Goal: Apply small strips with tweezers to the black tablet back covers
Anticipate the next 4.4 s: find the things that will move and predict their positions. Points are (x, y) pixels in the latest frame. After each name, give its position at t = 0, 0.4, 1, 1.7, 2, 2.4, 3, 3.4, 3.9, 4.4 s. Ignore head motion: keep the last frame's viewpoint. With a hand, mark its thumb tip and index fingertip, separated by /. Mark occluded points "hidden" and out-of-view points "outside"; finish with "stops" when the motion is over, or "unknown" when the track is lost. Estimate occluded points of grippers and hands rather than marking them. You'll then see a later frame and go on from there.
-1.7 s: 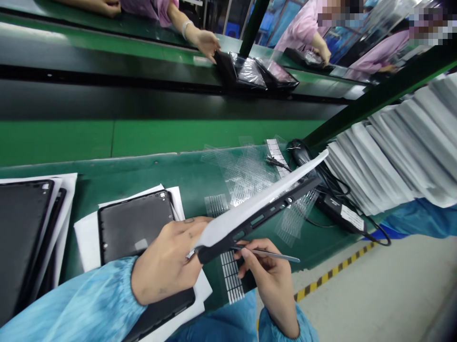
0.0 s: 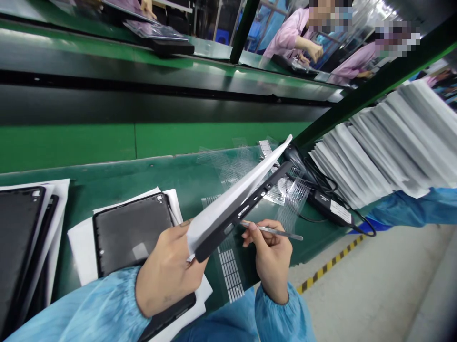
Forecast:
metal tweezers: (271, 231) (271, 232) (256, 253) (256, 254) (257, 253) (268, 257) (252, 260) (251, 259) (250, 260) (244, 262)
black tablet back cover with white sheet: (243, 211) (242, 209) (242, 205) (241, 202) (241, 202) (235, 199) (235, 199) (235, 198) (236, 198) (222, 198)
left hand: (202, 235)/(217, 243) (201, 237)/(216, 243) (206, 239)/(216, 251) (213, 238)/(214, 245) (216, 241)/(213, 246) (213, 237)/(213, 238) (212, 237)/(214, 237) (211, 237)/(210, 246) (209, 236)/(214, 236) (212, 235)/(206, 247)
right hand: (252, 223)/(259, 227) (251, 224)/(257, 228) (238, 253)/(245, 253) (238, 251)/(246, 253) (240, 250)/(247, 251) (253, 253)/(261, 256) (230, 250)/(239, 254) (228, 249)/(237, 252) (228, 252)/(236, 256) (227, 254)/(230, 256)

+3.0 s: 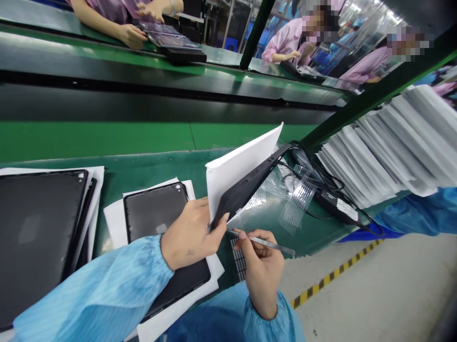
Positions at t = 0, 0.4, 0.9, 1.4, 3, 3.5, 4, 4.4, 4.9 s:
metal tweezers: (263, 242) (262, 241) (261, 243) (255, 245) (276, 247) (299, 246) (281, 231) (275, 241) (274, 240)
black tablet back cover with white sheet: (246, 190) (247, 189) (247, 189) (234, 189) (151, 232) stops
black tablet back cover with white sheet: (34, 237) (34, 237) (34, 237) (34, 237) hidden hidden (157, 179) (220, 191) (236, 200)
left hand: (230, 215)/(231, 217) (229, 215)/(227, 224) (227, 215)/(230, 217) (229, 214)/(223, 226) unknown
right hand: (243, 233)/(250, 238) (240, 232)/(248, 236) (240, 236)/(247, 240) (239, 238)/(241, 240) (261, 240)/(265, 243) (285, 241)/(284, 244) (270, 226)/(271, 226) (264, 239)/(263, 240) (261, 237)/(264, 241)

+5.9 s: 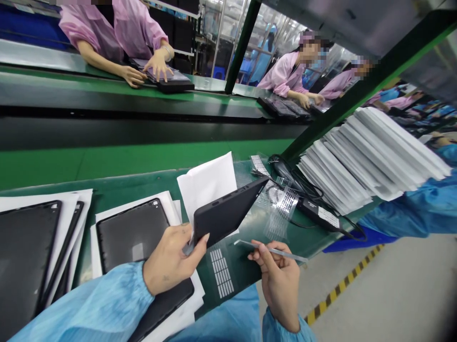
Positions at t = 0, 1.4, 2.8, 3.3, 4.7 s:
metal tweezers: (273, 251) (265, 246) (266, 248) (263, 247) (253, 253)
left hand: (207, 236)/(193, 253) (207, 238)/(207, 239) (205, 237)/(193, 257) (206, 238)/(191, 257) (207, 239)/(199, 252)
right hand: (260, 245)/(265, 247) (248, 235)/(254, 241) (249, 237)/(254, 242) (247, 238)/(251, 243) (239, 249)/(245, 254)

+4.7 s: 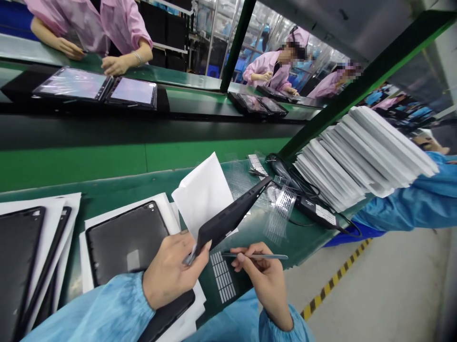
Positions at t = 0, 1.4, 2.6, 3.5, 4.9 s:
metal tweezers: (256, 256) (252, 261) (248, 261) (247, 264) (256, 271)
black tablet back cover with white sheet: (230, 217) (229, 211) (227, 209) (228, 208) (197, 204)
left hand: (209, 243)/(200, 259) (204, 241)/(200, 257) (206, 241)/(193, 263) (205, 239)/(195, 262) (199, 230)/(195, 224)
right hand: (241, 252)/(247, 257) (237, 254)/(244, 258) (231, 253)/(238, 257) (229, 257)/(236, 260) (238, 261)/(239, 259)

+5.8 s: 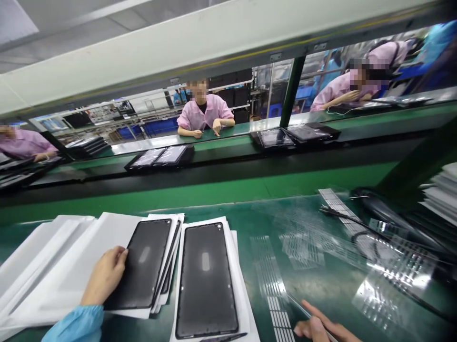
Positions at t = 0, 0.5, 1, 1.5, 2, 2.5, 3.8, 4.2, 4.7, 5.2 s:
metal tweezers: hidden hidden (326, 317) (321, 314) (326, 317) (322, 315) (340, 309) (344, 307) (346, 308) (341, 305)
black tablet back cover with white sheet: (141, 261) (182, 256) (225, 250) (271, 244) (285, 252) (286, 253) (289, 252) (295, 252) (292, 250) (284, 250)

